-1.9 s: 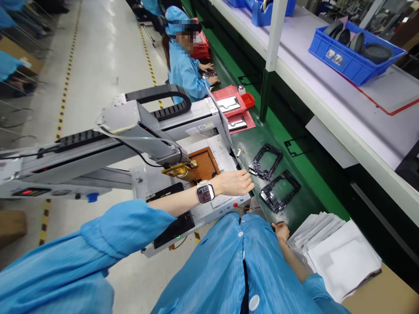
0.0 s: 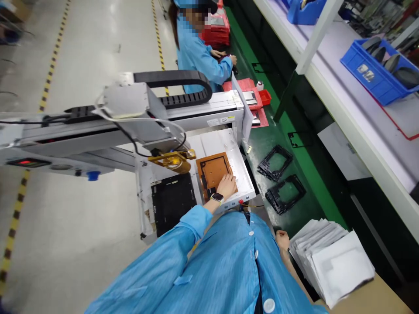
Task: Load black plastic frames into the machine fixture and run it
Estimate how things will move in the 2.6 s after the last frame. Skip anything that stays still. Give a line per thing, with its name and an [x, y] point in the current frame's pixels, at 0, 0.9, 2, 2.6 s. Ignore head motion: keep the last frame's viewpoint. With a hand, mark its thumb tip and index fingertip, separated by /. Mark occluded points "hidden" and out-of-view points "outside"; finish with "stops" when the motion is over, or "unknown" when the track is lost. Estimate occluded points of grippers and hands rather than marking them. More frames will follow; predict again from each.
black plastic frame: [213, 174] [219, 184] [236, 171] [187, 181]
orange hinged fixture lid: [215, 175] [206, 177] hidden [204, 177]
left hand: [235, 184]/[235, 180] [232, 178]/[228, 186] unknown
right hand: [279, 232]/[278, 233] [231, 202]/[229, 198] [246, 197]/[240, 195] [225, 226]/[220, 222]

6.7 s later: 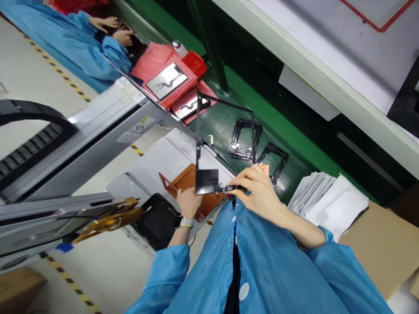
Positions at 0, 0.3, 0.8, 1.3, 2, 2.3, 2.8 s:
black plastic frame: [225, 144] [287, 146] [298, 143] stops
black plastic frame: [272, 162] [272, 162] [269, 164] [236, 176] [183, 193] [189, 192] [189, 192]
orange hinged fixture lid: hidden [170, 189] [171, 190] [169, 194] [170, 194] [175, 193] [192, 192]
right hand: [230, 185]/[228, 183] [280, 155]/[281, 155] [267, 174]/[267, 172] [244, 186]/[241, 185] [214, 202]/[214, 202] [220, 206]/[216, 203] [247, 216]/[246, 214]

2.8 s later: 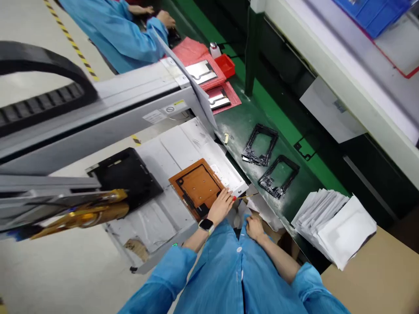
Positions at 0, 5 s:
left hand: [233, 202]/[235, 199] [220, 263]/[227, 253]

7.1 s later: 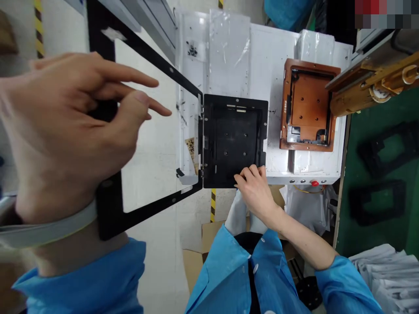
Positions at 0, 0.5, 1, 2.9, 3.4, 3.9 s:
black plastic frame: [234, 141] [215, 164] [215, 197] outside outside outside
black plastic frame: [378, 202] [378, 202] [378, 202] [378, 202] [372, 202] [272, 183]
black hinged fixture lid: hidden [148, 143] [159, 148] hidden [240, 137] [174, 139]
right hand: [239, 181]/[235, 179] [246, 221]/[227, 219] [251, 236]/[228, 227] outside [353, 214]/[350, 209] [270, 223]/[263, 216]

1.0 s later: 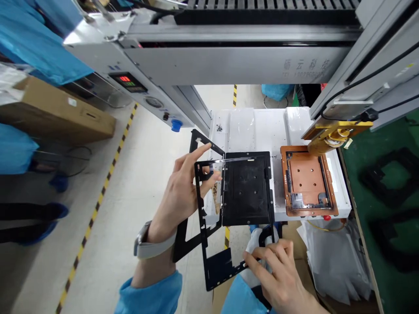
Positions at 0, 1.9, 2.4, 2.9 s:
black plastic frame: [236, 222] outside outside outside
black plastic frame: [396, 244] [396, 244] [399, 234] [279, 216]
black hinged fixture lid: [198, 194] hidden [250, 178] [205, 186]
right hand: [263, 264]/[245, 255] outside [384, 252]/[379, 246] [284, 262]/[276, 253]

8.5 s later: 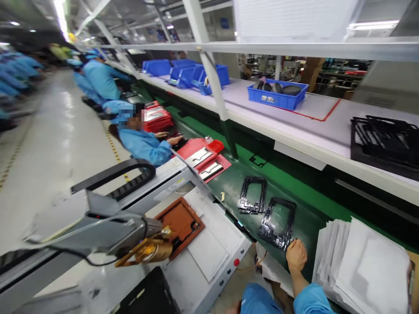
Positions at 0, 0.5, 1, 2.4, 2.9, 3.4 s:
black plastic frame: [178, 225] [178, 225] [178, 225] [188, 229] hidden hidden
orange hinged fixture lid: [178, 225] [178, 225] [196, 250] [168, 260] [172, 257] [172, 258]
right hand: [295, 240]/[294, 244] [293, 238]/[292, 240] [293, 244]/[288, 247] [235, 240]/[235, 243] [196, 277]/[188, 279] [187, 286]/[172, 291]

